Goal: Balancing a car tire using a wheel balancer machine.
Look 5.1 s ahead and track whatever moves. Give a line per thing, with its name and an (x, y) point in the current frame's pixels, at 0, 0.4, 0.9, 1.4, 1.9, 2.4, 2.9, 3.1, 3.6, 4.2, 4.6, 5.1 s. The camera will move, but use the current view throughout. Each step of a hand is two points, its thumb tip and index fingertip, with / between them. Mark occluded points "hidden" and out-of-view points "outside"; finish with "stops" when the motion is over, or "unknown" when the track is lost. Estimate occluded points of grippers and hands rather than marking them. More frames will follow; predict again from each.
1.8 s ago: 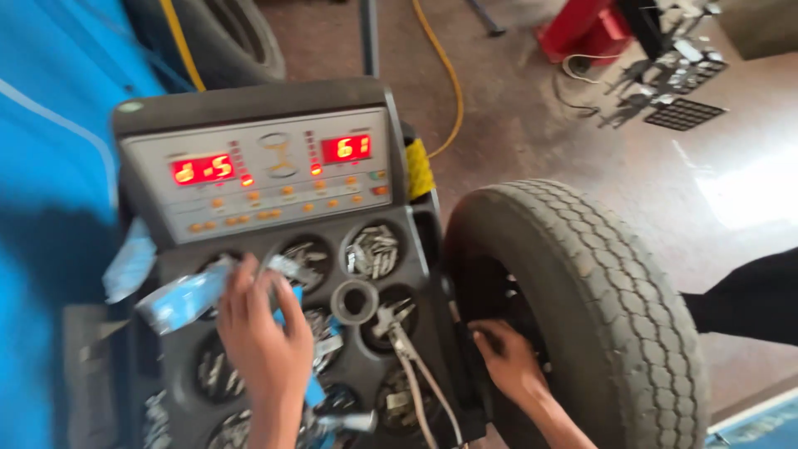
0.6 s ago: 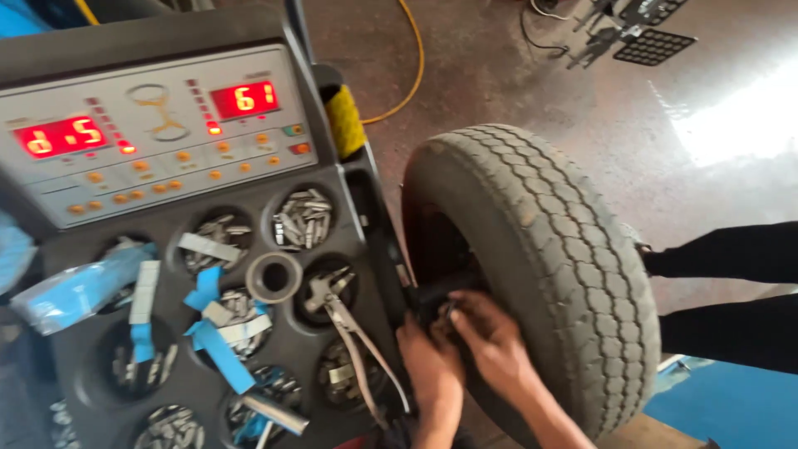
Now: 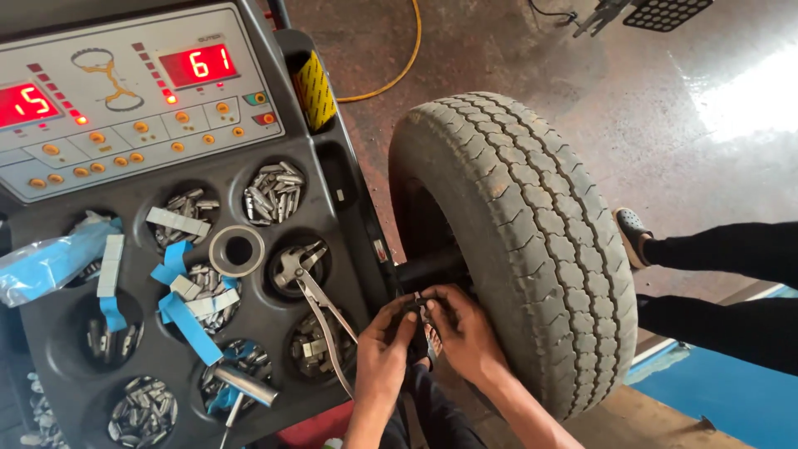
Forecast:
black distance gauge arm: (418, 312) (414, 321) (414, 319) (418, 321) (440, 323) (449, 327) (451, 327) (454, 326) (454, 330) (436, 330) hidden hidden
left hand: (412, 316)/(417, 301) (417, 319)/(418, 306) (417, 317)/(419, 305) (423, 315)/(424, 307) (423, 304)/(427, 298) (441, 295)/(442, 287) (444, 292)/(446, 286) (448, 290)/(447, 283) (454, 293)/(452, 283) (429, 311)/(426, 304) (415, 322)/(397, 286) (105, 265)/(54, 256)
right hand: (430, 306)/(426, 296) (427, 309)/(423, 303) (427, 310)/(420, 304) (433, 311)/(429, 296) (430, 365)/(436, 353) (450, 357)/(457, 338) (452, 356)/(462, 332) (452, 349)/(462, 331) (461, 354)/(467, 339) (461, 310)/(449, 294) (386, 216)/(388, 211) (410, 290)/(410, 270)

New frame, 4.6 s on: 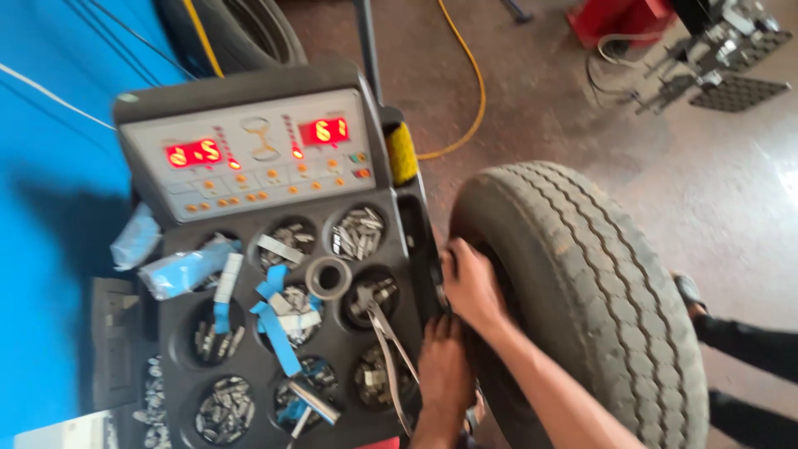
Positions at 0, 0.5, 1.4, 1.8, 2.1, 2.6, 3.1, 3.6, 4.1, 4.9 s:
left hand: (466, 350)/(453, 315) (246, 265)/(217, 255) (259, 244)/(239, 251) (257, 243)/(237, 248) (256, 242)/(236, 244) (259, 244)/(239, 250) (259, 247)/(237, 253) (265, 244)/(249, 237) (270, 244)/(258, 246) (284, 246)/(272, 247)
right hand: (448, 254)/(449, 250) (461, 328)/(462, 310) (429, 313)/(448, 297) stops

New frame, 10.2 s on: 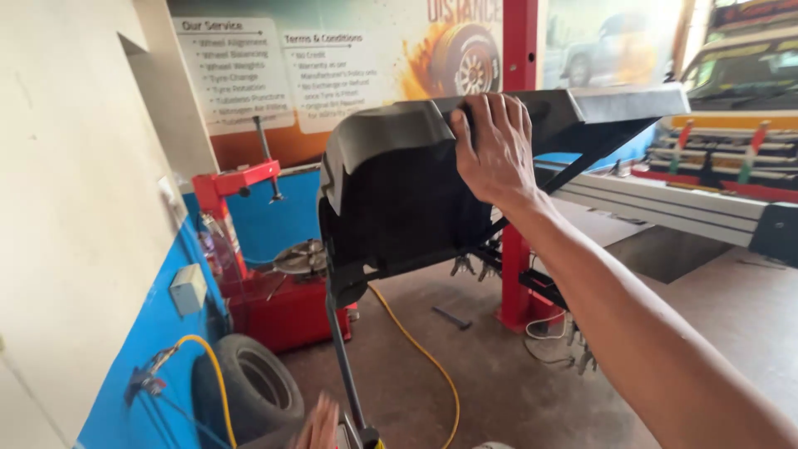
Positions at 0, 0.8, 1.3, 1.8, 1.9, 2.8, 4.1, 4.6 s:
dark grey wheel guard hood: (455, 168) (539, 249) (589, 395) outside outside outside stops
left hand: (337, 411)/(330, 388) (518, 422)/(482, 355) outside outside outside outside outside outside
right hand: (456, 121)/(465, 98) (552, 242)/(564, 233) outside outside outside outside outside outside

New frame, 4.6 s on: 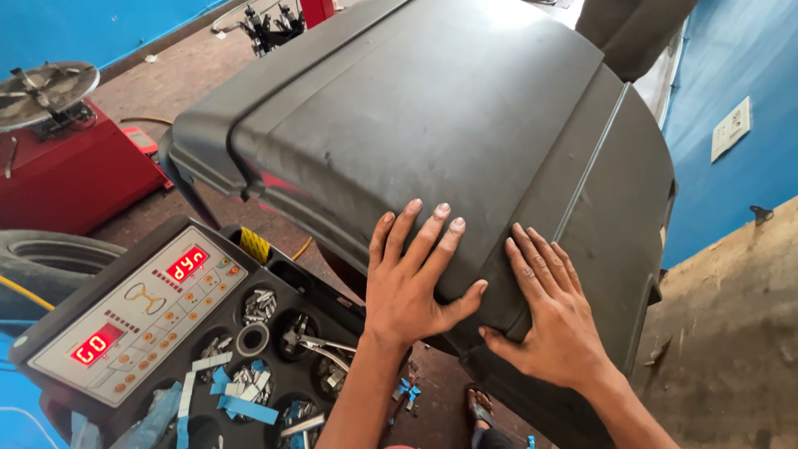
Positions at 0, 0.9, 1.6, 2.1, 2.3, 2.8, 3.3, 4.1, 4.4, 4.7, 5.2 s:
left hand: (479, 277)/(457, 222) (480, 260)/(460, 211) (479, 261)/(455, 214) (477, 260)/(452, 218) (479, 261)/(454, 219) (477, 263)/(451, 220) stops
right hand: (485, 328)/(514, 238) (478, 310)/(513, 233) (480, 321)/(510, 237) stops

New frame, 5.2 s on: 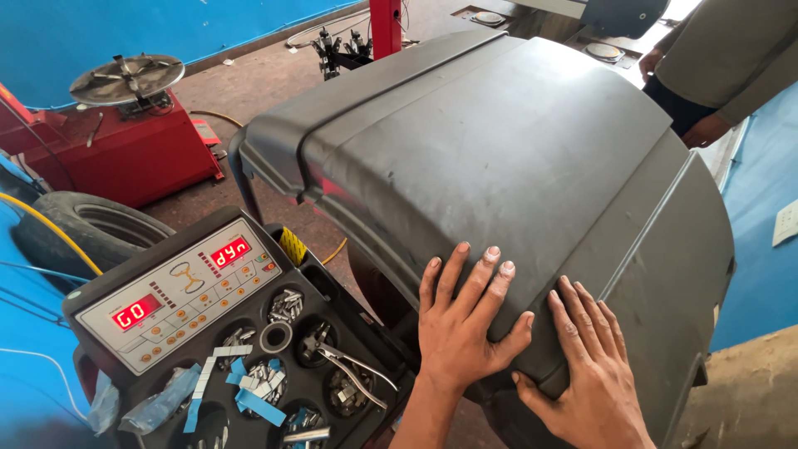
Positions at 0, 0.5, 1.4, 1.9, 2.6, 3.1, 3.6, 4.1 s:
dark grey wheel guard hood: (514, 208) (514, 208) (514, 208) (514, 208) (514, 208) (514, 208) (468, 168) (474, 179)
left hand: (526, 308)/(507, 265) (526, 308)/(509, 266) (527, 311)/(509, 268) (527, 312)/(510, 269) (527, 312)/(510, 270) (570, 358)/(551, 303) outside/(629, 400) outside/(649, 407)
right hand: (520, 372)/(559, 292) (519, 372)/(557, 292) (522, 373)/(559, 293) (520, 375)/(558, 296) (522, 380)/(560, 306) (594, 379)/(597, 329) (658, 409)/(647, 367) (653, 411)/(639, 377)

